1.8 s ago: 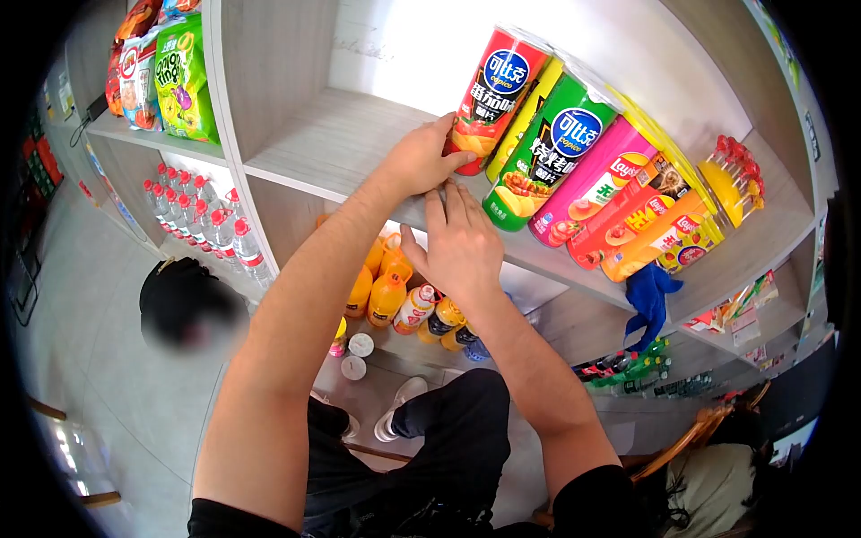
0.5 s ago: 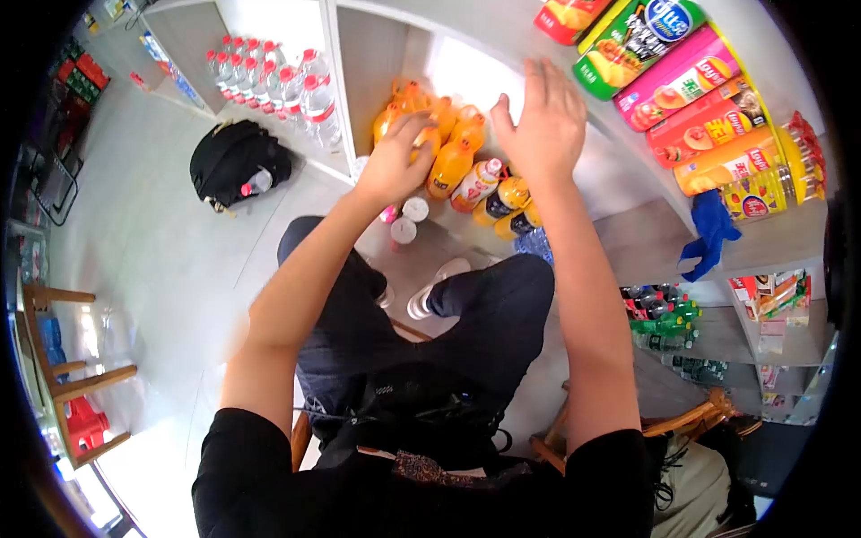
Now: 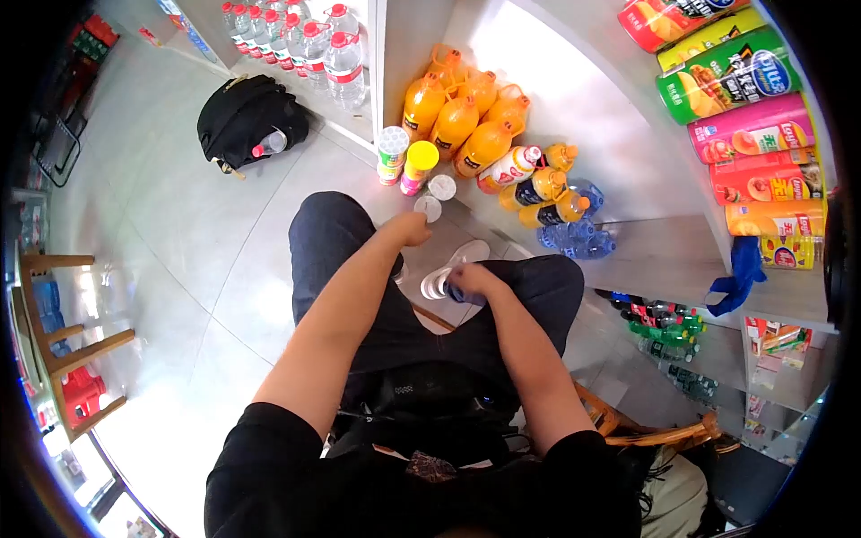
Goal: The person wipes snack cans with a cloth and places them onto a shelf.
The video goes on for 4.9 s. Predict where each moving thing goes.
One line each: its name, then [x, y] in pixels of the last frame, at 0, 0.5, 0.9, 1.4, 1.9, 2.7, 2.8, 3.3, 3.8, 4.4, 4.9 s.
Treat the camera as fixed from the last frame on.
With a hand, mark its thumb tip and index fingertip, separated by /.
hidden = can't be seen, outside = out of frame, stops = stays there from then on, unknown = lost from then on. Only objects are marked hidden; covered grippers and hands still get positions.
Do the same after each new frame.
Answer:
red Copico chip can: [426, 210] [426, 210] [429, 211] [438, 231] [464, 256] [485, 278] [489, 282] [485, 266] [489, 262] [465, 276] [472, 277]
blue cloth: [739, 274] [739, 274] [739, 274] [739, 274] [739, 274] [739, 274] [739, 274] [750, 262] [713, 280] [486, 269] [500, 267]
left hand: [426, 235]/[420, 228] [426, 219]/[410, 205] [432, 216]/[415, 209] [437, 232]/[422, 218] [462, 259]/[450, 243] [463, 298]/[478, 255] [465, 302]/[480, 259] [468, 294]/[473, 258] [473, 292]/[482, 250] [472, 292]/[488, 254] [474, 302]/[486, 255]
right hand: [453, 274]/[457, 275] [440, 229]/[449, 225] [433, 218]/[440, 212] [444, 227]/[451, 228] [486, 248]/[486, 248] [518, 279]/[513, 272] [527, 283]/[521, 277] [751, 287]/[752, 284] [725, 286]/[728, 285] [497, 266]/[519, 258] [530, 255]/[539, 237]

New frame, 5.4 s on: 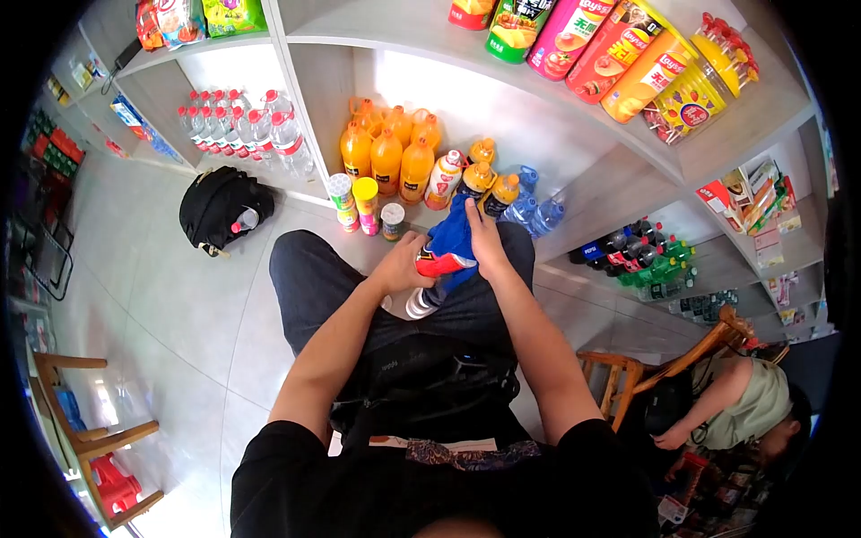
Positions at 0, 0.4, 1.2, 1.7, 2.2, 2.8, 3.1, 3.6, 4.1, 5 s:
red Copico chip can: [437, 260] [420, 249] [428, 263] [427, 262] [443, 231] [451, 222] [410, 263] [412, 266] stops
blue cloth: [455, 238] [431, 231] [440, 228] [436, 222] [465, 198] [452, 218] [408, 263] [410, 253] stops
left hand: [434, 282]/[430, 240] [430, 259]/[429, 235] [438, 265]/[439, 244] [441, 261]/[437, 240] [448, 267]/[438, 238] [417, 238]/[420, 225] [391, 212]/[401, 197] [407, 222]/[396, 207] [406, 220]/[404, 205] [400, 216]/[403, 203]
right hand: [470, 201]/[455, 210] [439, 230]/[446, 219] [440, 222]/[443, 208] [432, 221]/[438, 204] [462, 198]/[466, 187] [445, 220]/[454, 207] [412, 261]/[409, 246] [407, 252]/[412, 230] stops

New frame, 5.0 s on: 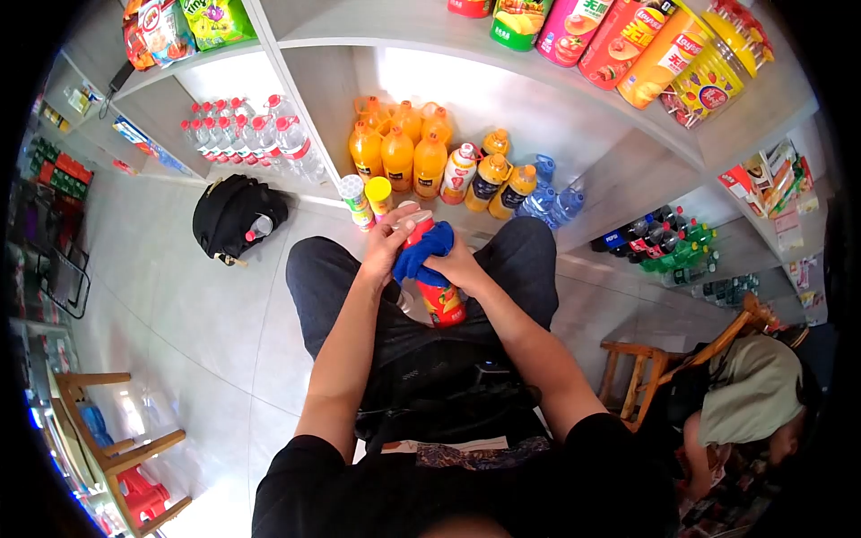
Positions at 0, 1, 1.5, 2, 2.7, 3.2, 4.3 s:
red Copico chip can: [433, 272] [416, 264] [393, 239] [404, 237] [406, 236] [453, 231] [457, 208]
blue cloth: [424, 254] [408, 258] [439, 255] [447, 254] [452, 248] [496, 234] [461, 245]
left hand: [413, 221]/[416, 206] [392, 211]/[390, 208] [341, 209]/[354, 207] [353, 211]/[365, 211] [352, 211]/[363, 211] [398, 218]/[414, 225] [423, 234]/[437, 263]
right hand: [420, 260]/[430, 229] [406, 274]/[427, 228] [443, 252]/[440, 231] [457, 241]/[451, 230] [461, 238]/[445, 233] [510, 216]/[482, 206] [445, 246]/[441, 242]

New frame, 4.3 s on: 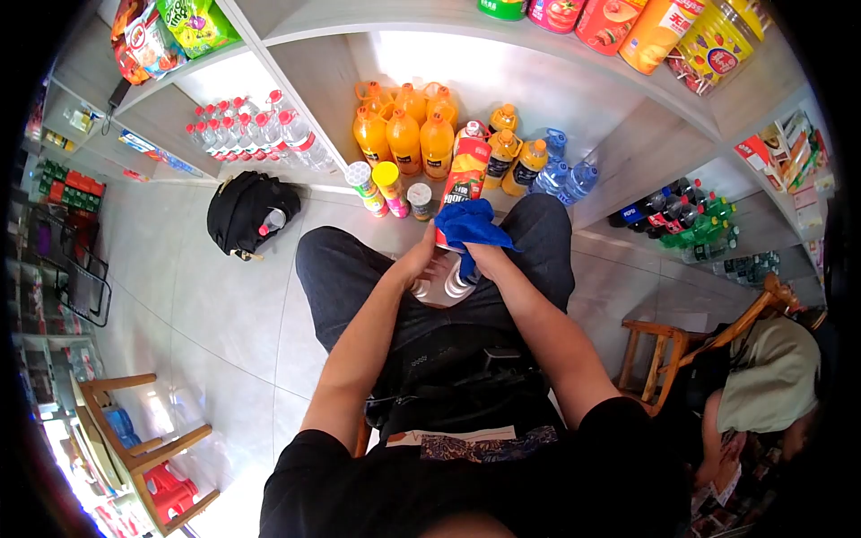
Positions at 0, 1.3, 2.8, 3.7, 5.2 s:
red Copico chip can: [463, 188] [468, 204] [442, 217] [444, 217] [423, 206]
blue cloth: [470, 226] [486, 220] [496, 216] [494, 213] [452, 239]
left hand: [430, 217]/[447, 246] [461, 230]/[451, 216] [408, 238]/[412, 206] [430, 258]/[427, 219] [411, 208]/[437, 208]
right hand: [452, 228]/[449, 224] [467, 215]/[463, 209] [489, 193]/[477, 188] [488, 198]/[478, 193] [438, 251]/[438, 247]

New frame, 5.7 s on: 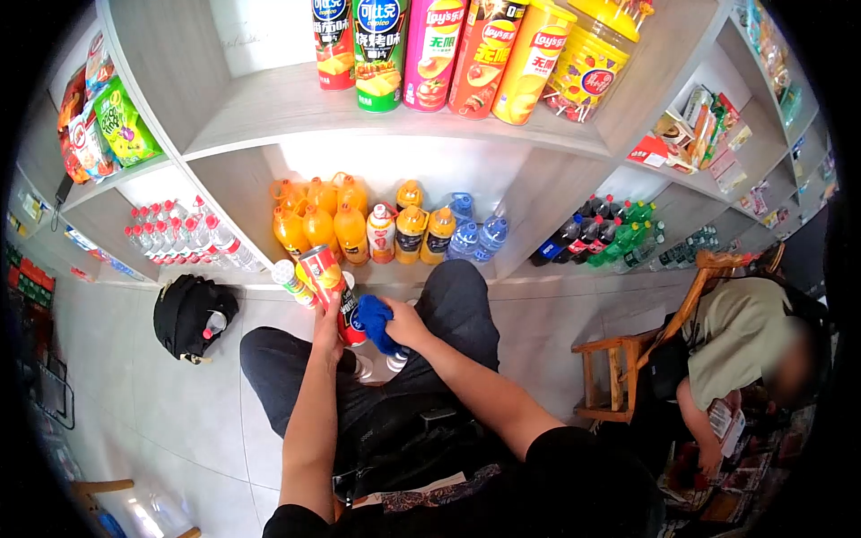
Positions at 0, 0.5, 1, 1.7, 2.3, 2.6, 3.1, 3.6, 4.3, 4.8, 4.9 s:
red Copico chip can: [334, 293] [339, 292] [352, 294] [353, 294] [353, 288] [377, 300] [379, 291] [356, 309] [351, 273] [313, 104] [308, 71]
blue cloth: [375, 323] [468, 228] [556, 137] stops
left hand: [331, 292]/[339, 288] [334, 287]/[342, 285] [347, 291]/[351, 288] [347, 291]/[354, 289] [333, 285]/[351, 283] [362, 300]/[372, 298] [323, 285]/[329, 283] [315, 285]/[316, 281] [359, 307]/[336, 280] [313, 174]/[286, 132] [310, 132]/[289, 97]
right hand: [387, 317]/[380, 295] [486, 223]/[487, 203] [543, 131]/[555, 104] [552, 111]/[560, 102] [557, 141]/[566, 131] [384, 269]/[388, 235] [408, 267]/[402, 270] [376, 332]/[372, 328] [362, 323]/[362, 289] [316, 188]/[335, 138] [318, 155]/[335, 106]

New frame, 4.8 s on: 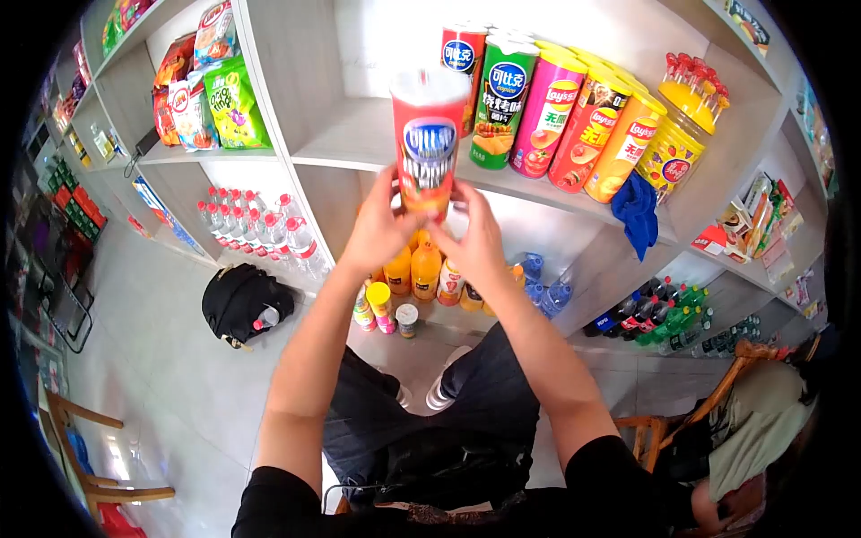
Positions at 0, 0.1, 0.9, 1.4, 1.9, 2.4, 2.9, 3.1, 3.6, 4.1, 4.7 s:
red Copico chip can: [428, 145] [427, 113] [449, 95] [453, 95] [450, 96] [443, 110] stops
wooden stool: hidden hidden hidden hidden hidden hidden hidden hidden [422, 411] [394, 403] hidden
left hand: [429, 213]/[410, 168] [434, 175]/[417, 137] [447, 142]/[430, 110] [451, 142]/[431, 110] [453, 148]/[432, 114] [405, 345]/[400, 321] [413, 420]/[416, 411] [416, 425]/[417, 418] [433, 431]/[430, 430] [382, 408]/[381, 408] [384, 402]/[393, 393]
right hand: [429, 226]/[456, 186] [437, 197]/[461, 158] [442, 194]/[443, 161] [441, 196]/[442, 162] [441, 200]/[445, 164] [476, 297]/[481, 285] [518, 447]/[515, 448] [511, 470]/[506, 473] [515, 464]/[513, 469] [476, 468]/[476, 473] [440, 534]/[443, 537]

